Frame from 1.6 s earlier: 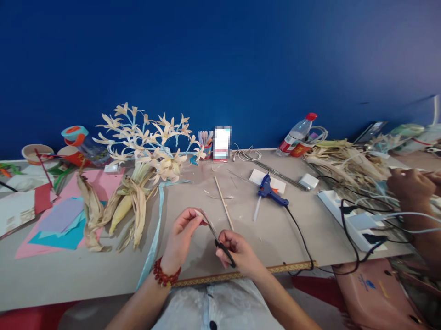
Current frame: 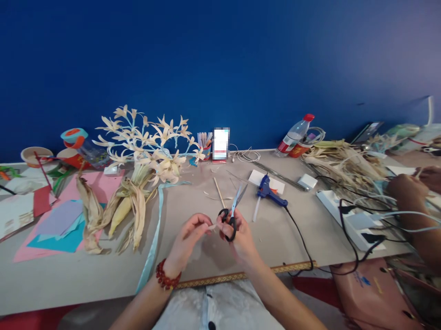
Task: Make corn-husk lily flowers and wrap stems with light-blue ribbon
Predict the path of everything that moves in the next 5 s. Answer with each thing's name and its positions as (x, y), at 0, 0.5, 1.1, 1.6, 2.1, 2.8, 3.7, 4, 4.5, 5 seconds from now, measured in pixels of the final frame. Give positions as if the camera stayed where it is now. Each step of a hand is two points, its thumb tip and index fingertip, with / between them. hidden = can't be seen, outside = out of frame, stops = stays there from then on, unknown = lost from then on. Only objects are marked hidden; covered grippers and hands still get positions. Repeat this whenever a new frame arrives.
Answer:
black-handled scissors: (231, 215) (224, 230) (222, 242) (223, 242) (221, 235) (215, 236) (212, 246) stops
small corn-husk petal: (212, 226) (204, 221) (202, 222) (203, 222) (200, 220) (205, 223) (208, 228) (210, 224) (208, 228) (212, 228)
left hand: (208, 223)/(210, 227) (203, 221)/(203, 225) (205, 222)/(203, 225) (205, 222)/(203, 225) (202, 219)/(201, 223) (202, 219)/(204, 225) (206, 223)/(207, 232) (206, 225)/(208, 227) (199, 224)/(201, 230) (207, 226)/(211, 231)
right hand: (217, 225)/(224, 220) (219, 239)/(225, 234) (219, 254)/(226, 245) (219, 255)/(230, 247) (223, 247)/(230, 241) (222, 246)/(223, 238) (215, 231)/(208, 231) (215, 225)/(213, 229) (216, 226)/(215, 231) (218, 227)/(218, 232)

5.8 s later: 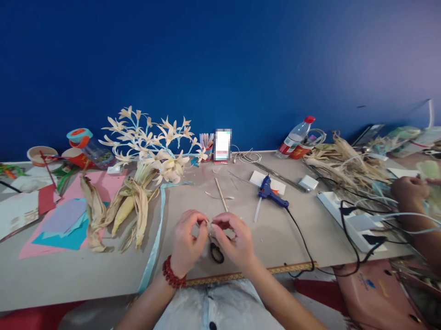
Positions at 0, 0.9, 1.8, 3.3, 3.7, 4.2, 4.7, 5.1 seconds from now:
right hand: (216, 227)/(215, 225) (218, 223)/(218, 227) (220, 222)/(218, 224) (223, 220)/(221, 223) (223, 221)/(221, 224) (219, 224)/(218, 234) (216, 232)/(217, 235) (214, 223)/(214, 226)

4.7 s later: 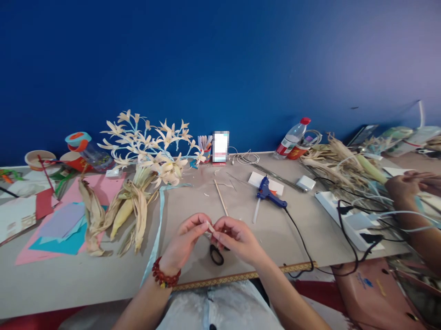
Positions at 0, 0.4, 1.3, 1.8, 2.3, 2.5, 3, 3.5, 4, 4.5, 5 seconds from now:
black-handled scissors: (214, 247) (214, 247) (214, 247) (214, 247) (214, 247) (214, 247) (214, 247) (216, 235) (232, 225) (227, 225) (226, 224)
small corn-husk petal: (211, 227) (210, 223) (216, 167) hidden hidden hidden hidden hidden hidden hidden hidden
left hand: (206, 223)/(208, 227) (206, 221)/(207, 221) (200, 214)/(202, 217) (200, 214)/(202, 217) (201, 214)/(203, 218) (200, 214)/(202, 217) (192, 213)/(194, 215) (173, 217)/(176, 224) (172, 231)/(176, 233) (148, 229)/(145, 226) (141, 228)/(138, 223)
right hand: (215, 233)/(216, 236) (213, 224)/(213, 227) (215, 170)/(213, 169) (214, 174)/(215, 170) (201, 187)/(201, 187) (199, 187)/(199, 186) (216, 218)/(216, 216) (220, 245)/(217, 238) (234, 234)/(233, 229) (224, 234)/(222, 233) (221, 234)/(219, 233)

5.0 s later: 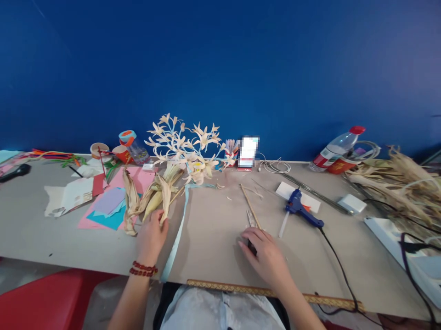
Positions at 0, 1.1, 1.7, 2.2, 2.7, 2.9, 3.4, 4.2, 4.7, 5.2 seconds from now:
large dried corn husk: (130, 214) (227, 249) (248, 229) (255, 231) outside (302, 257) (273, 238) (288, 252) (253, 237) (243, 239)
left hand: (168, 218)/(166, 214) (200, 255)/(200, 244) (230, 236)/(226, 227) (247, 242)/(245, 233) (281, 282)/(284, 275) (296, 302)/(283, 272) (281, 265)/(274, 264) (280, 256)/(276, 263) (254, 239)/(251, 239) (248, 238)/(245, 235)
right hand: (244, 241)/(241, 239) (230, 265)/(230, 250) (244, 241)/(240, 236) (254, 243)/(250, 239) outside (304, 282)/(295, 272) (282, 269)/(281, 266) (288, 262)/(285, 261) (258, 242)/(251, 236) (248, 244)/(244, 233)

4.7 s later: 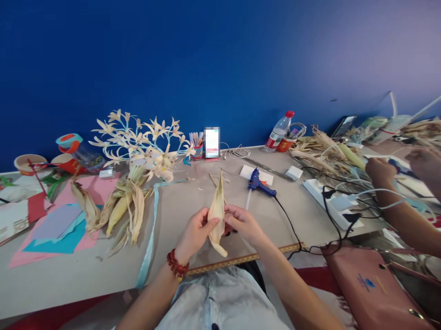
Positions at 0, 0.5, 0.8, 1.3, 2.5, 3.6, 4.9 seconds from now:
large dried corn husk: (217, 215) (209, 220) (155, 240) outside (97, 281) (205, 222) (198, 225)
left hand: (220, 217)/(218, 219) (214, 218)/(214, 217) (160, 245)/(162, 242) outside (110, 289)/(111, 288) (206, 229)/(205, 235) (201, 228)/(202, 229)
right hand: (224, 219)/(218, 217) (216, 224)/(212, 215) (166, 249)/(162, 242) outside (115, 287)/(121, 265) (204, 226)/(209, 229) (204, 231)/(205, 233)

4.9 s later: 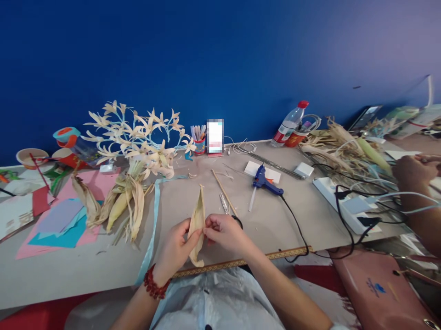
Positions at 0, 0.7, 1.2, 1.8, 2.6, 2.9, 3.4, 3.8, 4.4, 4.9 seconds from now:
large dried corn husk: (197, 226) (153, 264) (82, 217) (101, 210) stops
long thin corn-husk strip: hidden (174, 226) (219, 218) (214, 210) (214, 209) (209, 208) (215, 212) (219, 218) (219, 219) (222, 216)
wooden stick: (224, 192) (224, 192) (224, 192) (224, 192) (221, 186) (237, 199) (219, 202) (223, 209) (227, 210) (229, 210)
left hand: (201, 229)/(203, 229) (161, 262)/(162, 260) (84, 210)/(76, 211) (207, 229)/(204, 238) (200, 229)/(200, 238) (197, 227)/(199, 235) (204, 224)/(205, 232) (208, 225)/(210, 236) (207, 227)/(208, 235) (213, 224)/(212, 233)
right hand: (204, 232)/(206, 233) (187, 229)/(186, 229) (221, 215)/(225, 222) (205, 225)/(210, 233) (226, 195)/(227, 196) (233, 194)/(232, 193) (213, 218)/(218, 221) (212, 222)/(215, 228) (215, 219)/(219, 226) (215, 220)/(218, 228)

